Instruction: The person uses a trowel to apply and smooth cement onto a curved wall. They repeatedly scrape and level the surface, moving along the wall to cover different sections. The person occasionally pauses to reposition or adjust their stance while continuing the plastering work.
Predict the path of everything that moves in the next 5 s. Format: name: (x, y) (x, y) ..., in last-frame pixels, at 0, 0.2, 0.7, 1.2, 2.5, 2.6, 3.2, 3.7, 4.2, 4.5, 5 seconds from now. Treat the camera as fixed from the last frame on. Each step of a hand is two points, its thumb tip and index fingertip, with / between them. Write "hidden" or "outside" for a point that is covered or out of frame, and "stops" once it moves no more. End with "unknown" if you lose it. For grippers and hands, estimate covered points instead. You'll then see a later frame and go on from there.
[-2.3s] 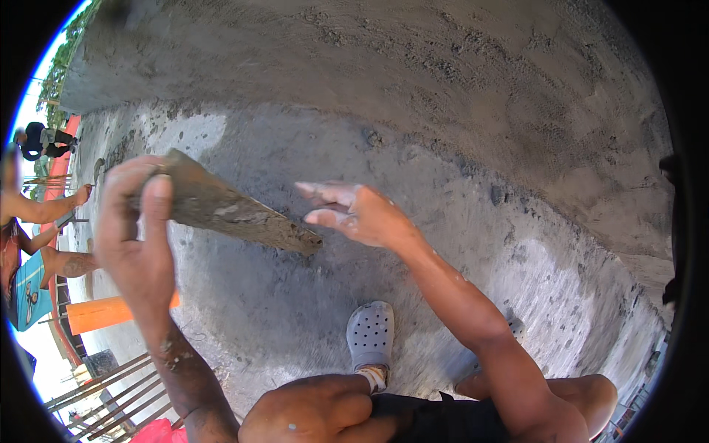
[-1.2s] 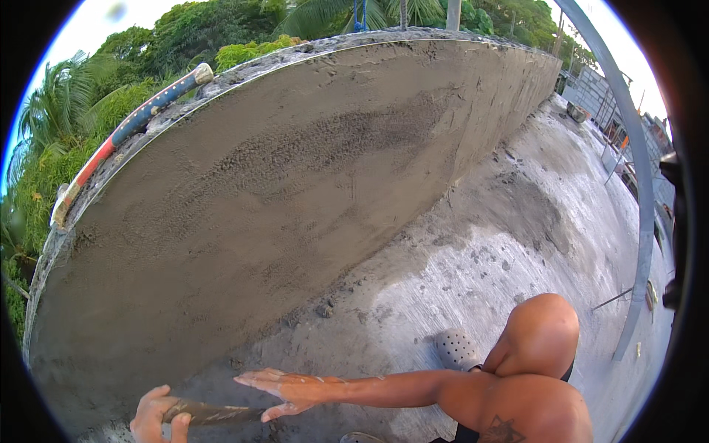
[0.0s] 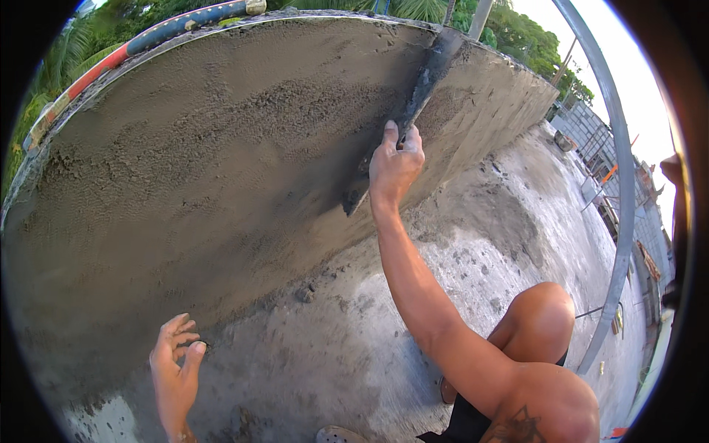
long flat dark plastering trowel: (407, 117) (353, 128) (299, 177) (424, 177) (402, 124) (387, 129) (427, 138) (377, 187) (435, 168) (442, 170) (423, 173)
left hand: (201, 340)/(182, 316) (201, 345)/(181, 321) (189, 356)/(172, 334) (219, 339)/(202, 319) (216, 348)/(201, 327) (220, 347)/(205, 326) (226, 355)/(213, 337) (250, 348)/(239, 330) (253, 351)/(240, 337) (247, 356)/(234, 343) (243, 354)/(232, 341)
right hand: (392, 126)/(395, 128) (329, 152)/(332, 148) (286, 226)/(289, 218) (441, 164)/(441, 165) (393, 130)/(394, 133) (376, 139)/(377, 137) (422, 148)/(422, 151) (367, 219)/(366, 217) (429, 183)/(433, 182) (421, 195)/(421, 197) (404, 203)/(410, 202)

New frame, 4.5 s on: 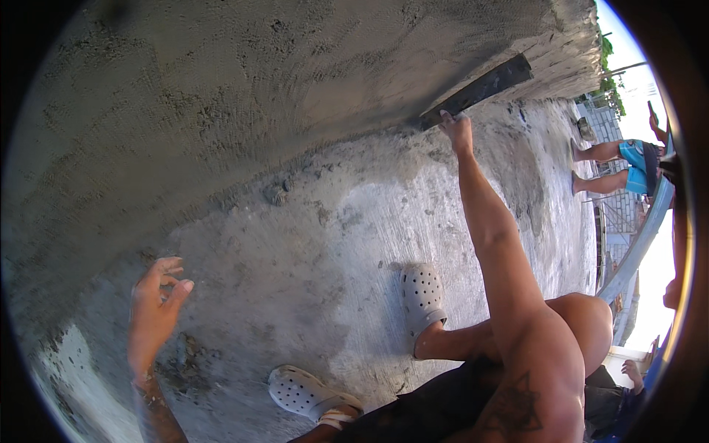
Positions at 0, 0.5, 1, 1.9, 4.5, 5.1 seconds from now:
long flat dark plastering trowel: (476, 91) (456, 84) (399, 83) (296, 92) (146, 300) (462, 142)
left hand: (190, 282)/(176, 261) (183, 280)/(172, 260) (175, 289)/(167, 268) (169, 294)/(160, 272) unknown
right hand: (443, 107)/(441, 110) (423, 109)/(430, 111) (353, 126)/(358, 126) (274, 167)/(278, 157) (201, 317)/(190, 293) (441, 153)/(432, 150)

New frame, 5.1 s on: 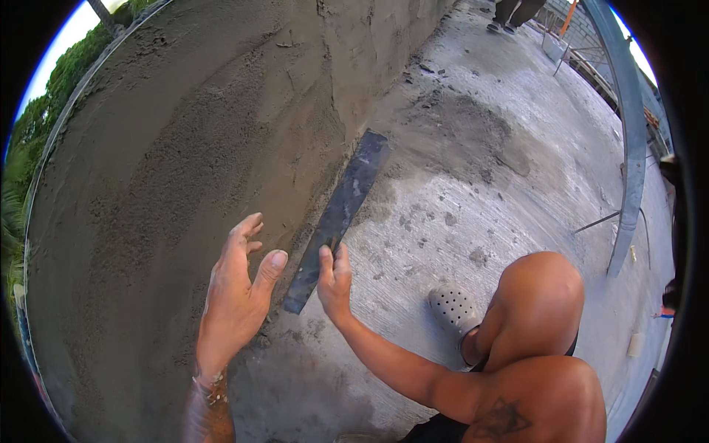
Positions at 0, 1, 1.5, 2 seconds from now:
long flat dark plastering trowel: (338, 217) (363, 149) (357, 155) (345, 135)
left hand: (282, 261)/(264, 238) (300, 201)/(279, 163) (289, 213)/(271, 181) (299, 194)/(268, 175)
right hand: (320, 254)/(319, 250) (357, 154)/(362, 160) (355, 153)/(357, 160) (345, 134)/(346, 141)

